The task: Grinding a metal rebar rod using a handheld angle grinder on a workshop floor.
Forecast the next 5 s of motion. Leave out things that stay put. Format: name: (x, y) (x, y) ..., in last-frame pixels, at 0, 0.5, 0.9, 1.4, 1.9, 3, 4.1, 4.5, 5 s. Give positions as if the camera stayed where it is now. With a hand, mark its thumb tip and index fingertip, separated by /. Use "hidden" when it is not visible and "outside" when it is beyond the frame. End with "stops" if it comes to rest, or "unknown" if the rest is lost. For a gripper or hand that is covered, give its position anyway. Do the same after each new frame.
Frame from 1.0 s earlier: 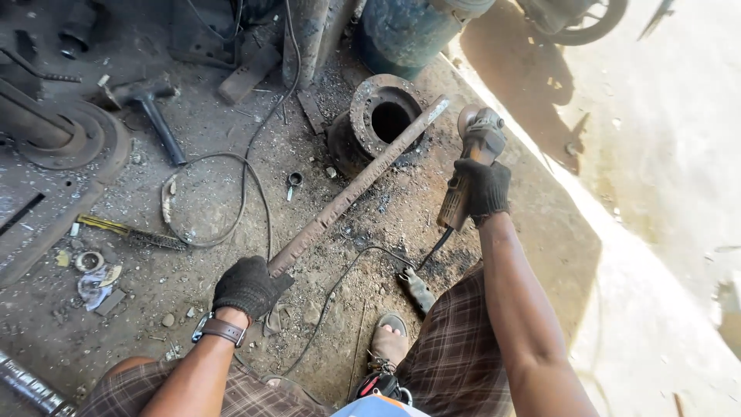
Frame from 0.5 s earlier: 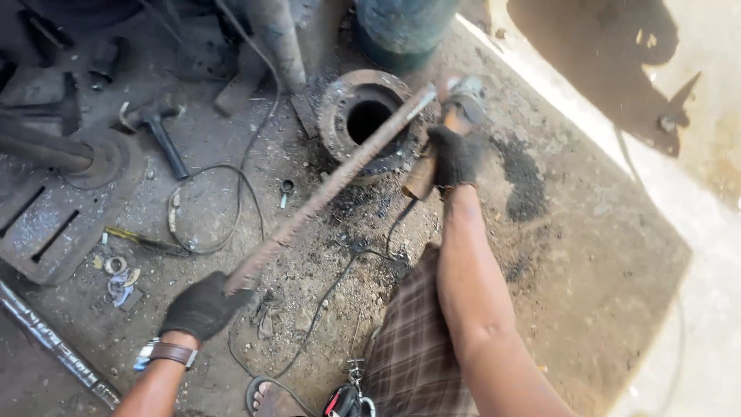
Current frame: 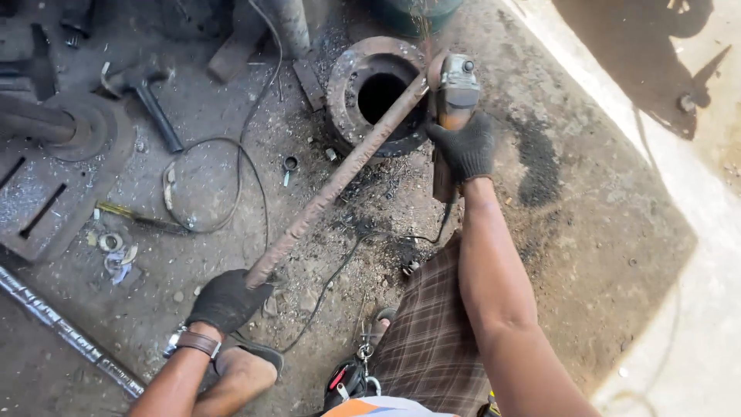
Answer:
rusty metal rebar rod: (338, 182) (341, 182) (339, 185) (335, 186) (328, 195) (335, 184) (339, 185) (335, 187) (331, 187)
corded angle grinder: (453, 116) (446, 117) (448, 114) (442, 107) (445, 121) (453, 126) (452, 124) (441, 126) (437, 115)
right hand: (429, 125)/(442, 115) (420, 123)/(428, 110) (433, 130)/(451, 112) (423, 122)/(449, 107) (416, 145)/(450, 124) (428, 146)/(466, 126) (428, 145)/(464, 126) (415, 144)/(451, 122) (414, 137)/(449, 119)

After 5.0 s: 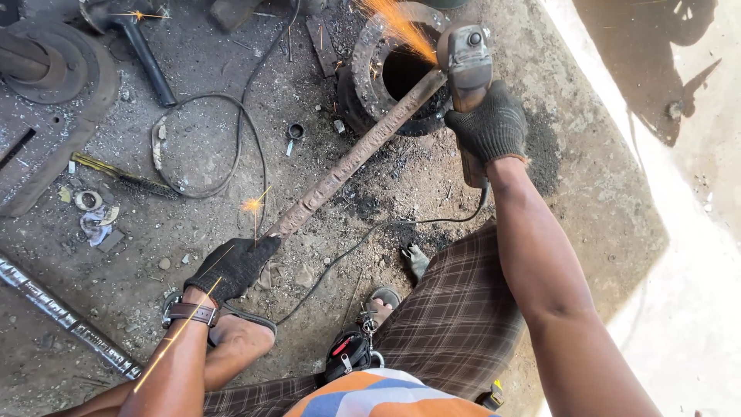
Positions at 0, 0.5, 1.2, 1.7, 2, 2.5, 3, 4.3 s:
corded angle grinder: (470, 98) (479, 98) (480, 105) stops
right hand: (444, 118)/(481, 104) (447, 113)/(483, 102) (459, 117)/(483, 95) (458, 121)/(488, 106) (454, 123)/(488, 103) (456, 122)/(491, 107) (446, 127)/(480, 112) (458, 121)/(484, 105)

